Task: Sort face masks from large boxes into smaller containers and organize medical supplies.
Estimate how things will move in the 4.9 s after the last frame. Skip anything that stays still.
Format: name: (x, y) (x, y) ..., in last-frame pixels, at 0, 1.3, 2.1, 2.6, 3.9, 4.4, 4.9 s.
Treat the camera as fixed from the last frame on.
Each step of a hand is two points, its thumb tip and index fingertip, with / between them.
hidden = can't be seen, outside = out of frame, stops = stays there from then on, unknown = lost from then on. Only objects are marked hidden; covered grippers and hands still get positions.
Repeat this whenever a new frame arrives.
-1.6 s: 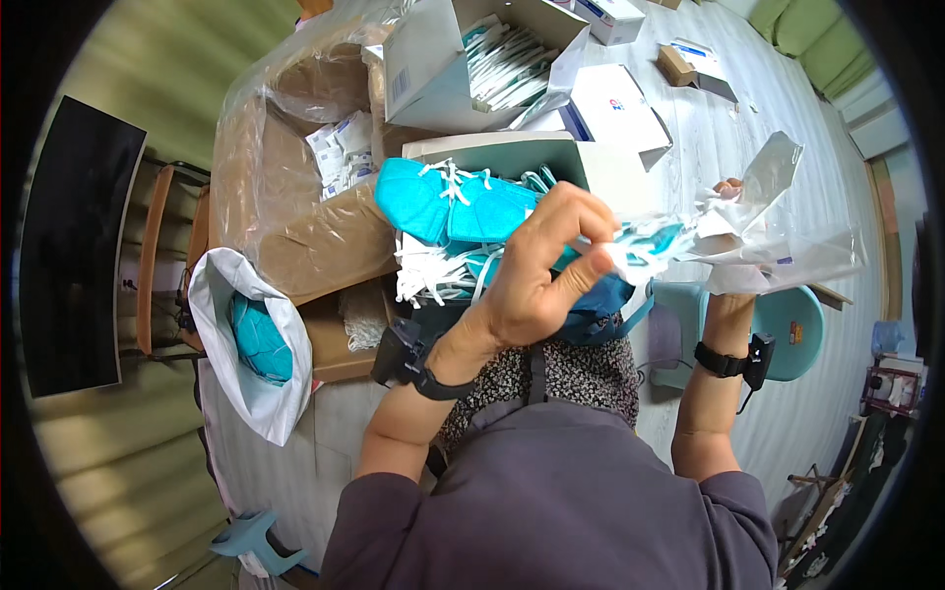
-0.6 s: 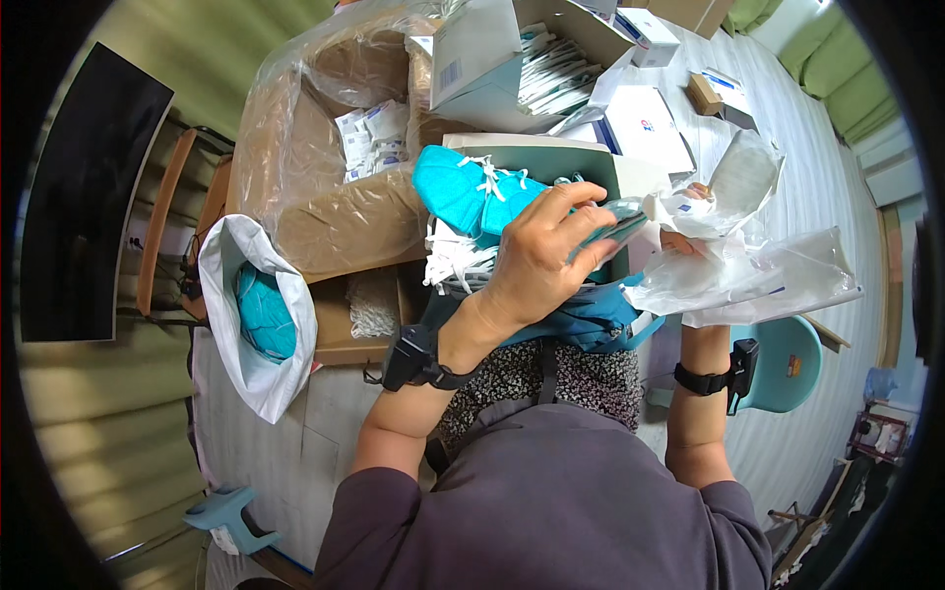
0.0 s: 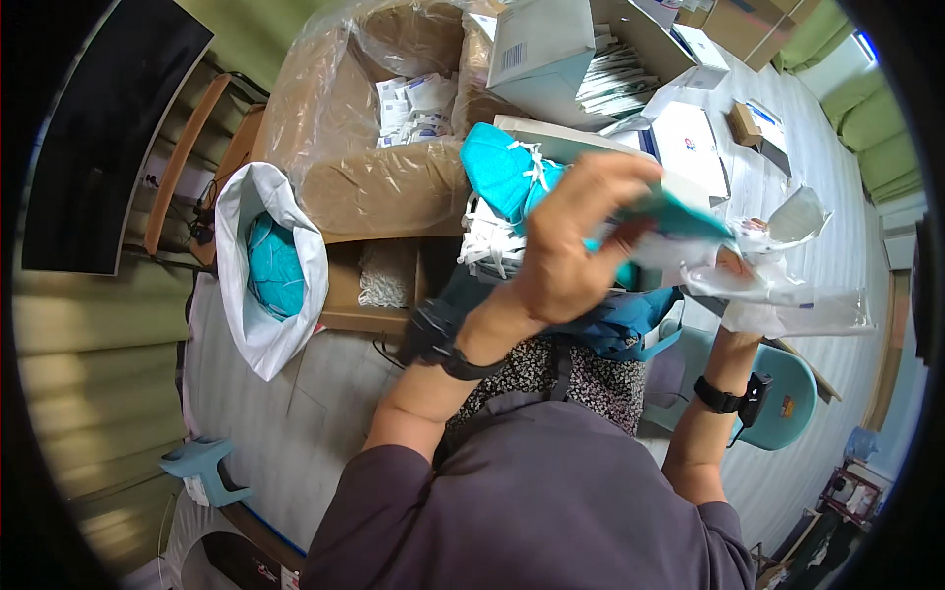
white cardboard box of loose masks: (569, 199) (569, 199) (569, 199) (569, 199) (569, 267) (576, 279) (576, 280)
bunch of empty plastic wrappers: (768, 273) (703, 152) (404, 79) (416, 110) stops
teal face mask: (672, 217) (558, 179) (558, 179) hidden hidden hidden hidden
pile of teal face masks: (514, 192) (514, 192) (514, 192) (561, 219) (539, 343) (553, 354) (551, 356)
left hand: (646, 228)/(648, 193) (654, 319)/(613, 93) (378, 84)/(387, 108) (551, 174)/(534, 133) (561, 309)/(578, 250) (564, 329)/(583, 284) (563, 338)/(586, 305)
right hand: (777, 245)/(763, 237) (693, 126)/(674, 128) (671, 171)/(659, 163) (585, 226)/(609, 188) (577, 313)/(568, 277) (601, 256)/(613, 240) (580, 243)/(600, 259)

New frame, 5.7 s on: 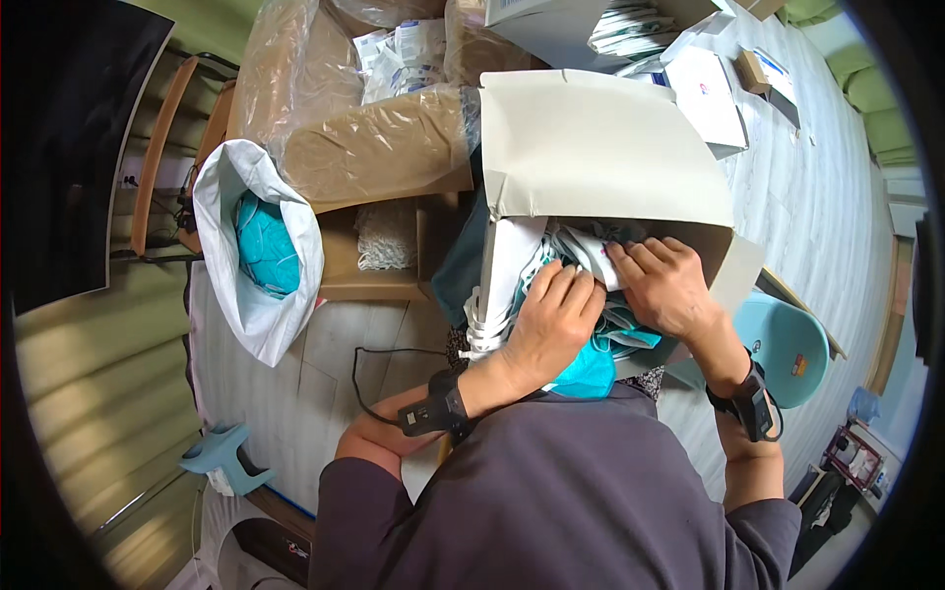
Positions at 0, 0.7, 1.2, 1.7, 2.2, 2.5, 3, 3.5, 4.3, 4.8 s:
white cardboard box of loose masks: (605, 251) (597, 254) (588, 236) (605, 170) stops
pile of teal face masks: (583, 342) (572, 356) (620, 253) stops
white printed mask packet: hidden hidden hidden (682, 208) outside outside (672, 123) (607, 224) (649, 236) (654, 229)
white printed mask packet: hidden hidden hidden hidden (531, 27) (506, 18) (585, 85) (656, 169) stops
white printed mask packet: (594, 254) (613, 302) (600, 291) (645, 243) (643, 143) (683, 119) (656, 242) hidden hidden hidden
teal face mask: hidden hidden hidden hidden (544, 34) (515, 15) hidden hidden hidden hidden
teal face mask: hidden hidden hidden hidden (650, 148) (689, 123) hidden hidden hidden hidden
left hand: (588, 307)/(594, 286) (593, 252)/(601, 239) (585, 214)/(587, 203) (615, 217)/(633, 210) (500, 70)/(490, 58) (471, 64)/(477, 56) (600, 194)/(637, 146) (606, 297)/(640, 260) (664, 233)/(655, 215) (687, 258)/(706, 247)
right hand: (626, 276)/(617, 247) (635, 324)/(619, 294) (634, 324)/(622, 297) (669, 260)/(652, 227) (715, 152)/(699, 122) (757, 126)/(753, 103) (696, 240)/(672, 214) (674, 200)/(673, 190) (677, 218)/(700, 219) (685, 189)/(697, 212)

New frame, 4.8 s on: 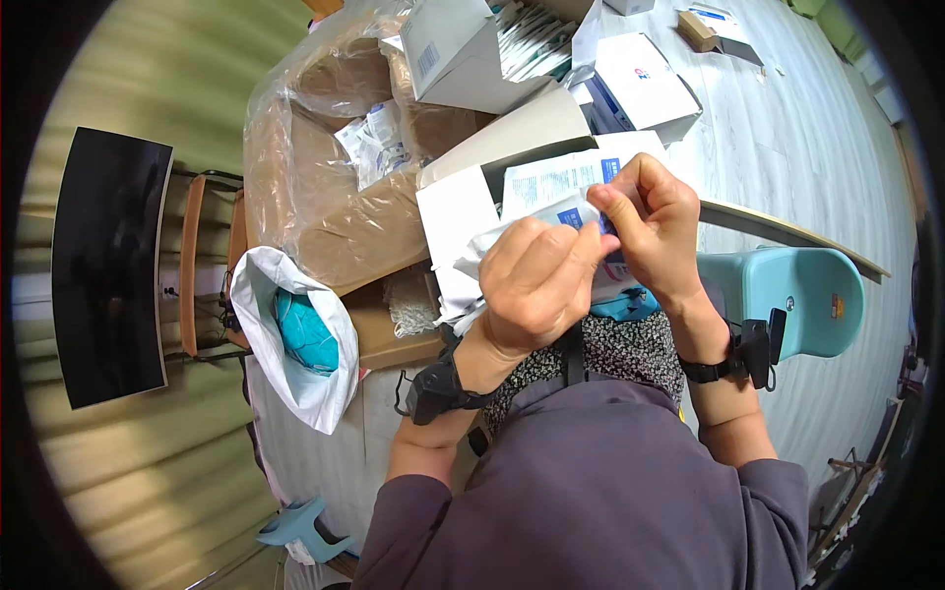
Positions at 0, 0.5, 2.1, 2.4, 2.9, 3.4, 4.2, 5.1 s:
white printed mask packet: (569, 236) (600, 249) (660, 260) (644, 290) (662, 300) (650, 267) (649, 312) (696, 233)
white printed mask packet: (561, 180) (561, 180) (561, 180) (561, 180) (561, 180) (588, 182) (608, 202) (657, 185)
teal face mask: hidden (650, 241) (540, 349) (498, 316) (393, 226) (528, 275) (566, 270) (566, 270)
teal face mask: hidden hidden (626, 242) (599, 249) (390, 210) (548, 270) (565, 272) (565, 272)
left hand: (608, 251)/(609, 235) (591, 267)/(577, 269) (563, 298)/(553, 301) (576, 257)/(570, 223) (376, 155)/(393, 170) (570, 219)/(558, 200) (639, 185)/(633, 177) (593, 192)/(594, 189)
right hand: (594, 188)/(616, 203) (632, 132)/(647, 153) (651, 127)/(653, 142) (625, 161)/(633, 174) (678, 228)/(706, 233) (623, 157)/(626, 143) (649, 176)/(655, 180) (704, 87)/(700, 101)

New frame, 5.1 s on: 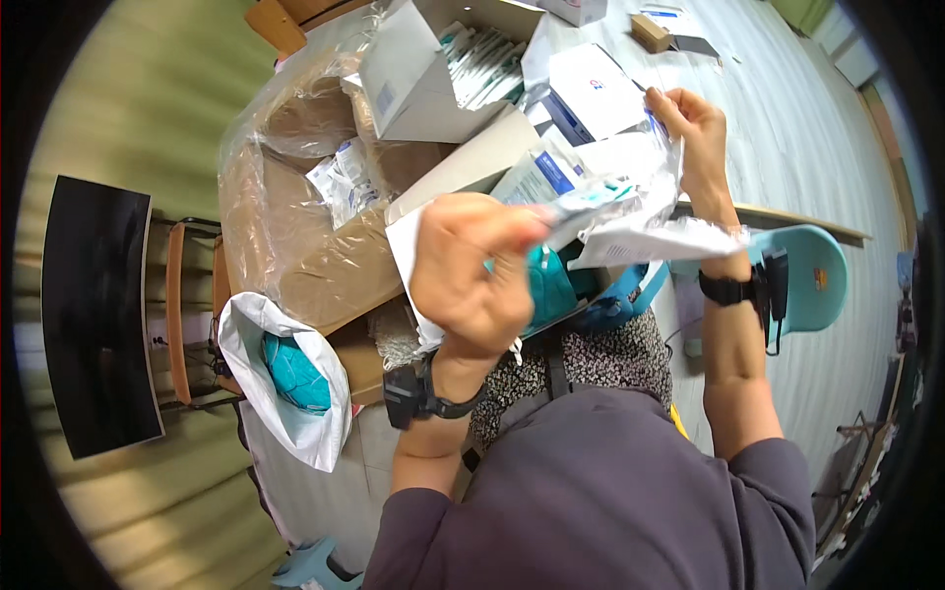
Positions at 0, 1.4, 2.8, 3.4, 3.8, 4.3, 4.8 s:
white printed mask packet: (657, 236) (593, 335) (679, 312) (652, 319) (633, 329) (714, 239) (680, 266)
white printed mask packet: (605, 199) (560, 247) (642, 263) (652, 296) (629, 303) (712, 214) (663, 238)
white printed mask packet: (539, 174) (539, 174) (551, 179) (574, 232) (586, 237) (594, 253) (578, 281)
teal face mask: (602, 192) (542, 246) (445, 279) stops
teal face mask: hidden hidden hidden hidden hidden (672, 159) (534, 258)
left hand: (536, 220)/(536, 217) (513, 236)/(503, 214) (538, 141)/(529, 132) (606, 196)/(588, 177) (604, 192)/(586, 185) (603, 313)/(583, 313) (519, 268)/(549, 275)
right hand: (647, 92)/(645, 106) (583, 239)/(573, 216) (689, 230)/(664, 215) (621, 186)/(626, 180) (609, 162)/(619, 173) (619, 114)/(620, 125) (588, 149)/(598, 161)

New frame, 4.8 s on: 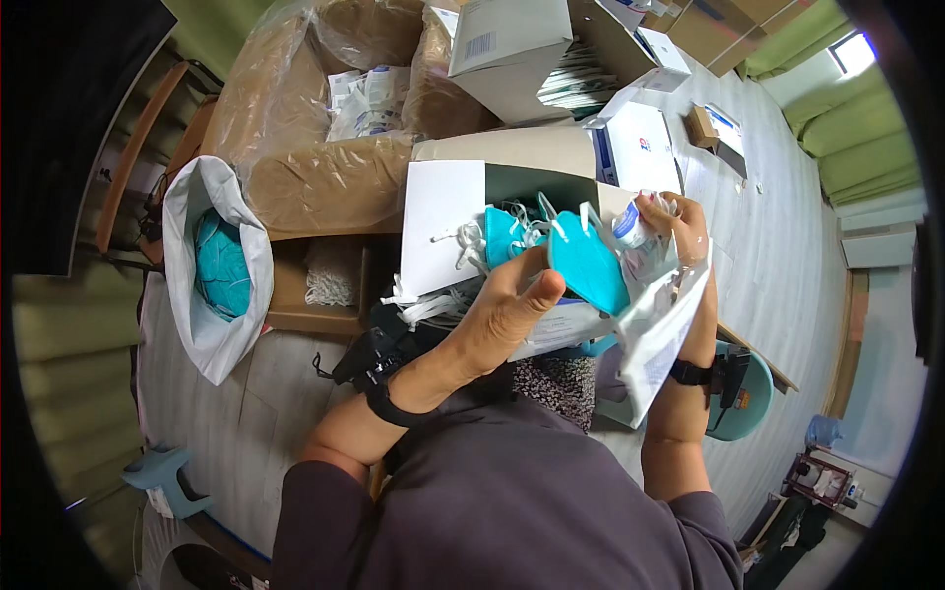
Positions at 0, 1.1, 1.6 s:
white printed mask packet: (661, 332) (647, 274) (383, 84)
white printed mask packet: (667, 302) (626, 250) (383, 84)
white printed mask packet: (598, 302) (626, 166) (391, 51)
teal face mask: (586, 263) hidden (528, 211)
left hand: (571, 265)/(575, 284) (561, 275)/(571, 219) (369, 100)/(368, 92)
right hand: (639, 197)/(637, 210) (626, 193)/(589, 188) (552, 124)/(517, 139)

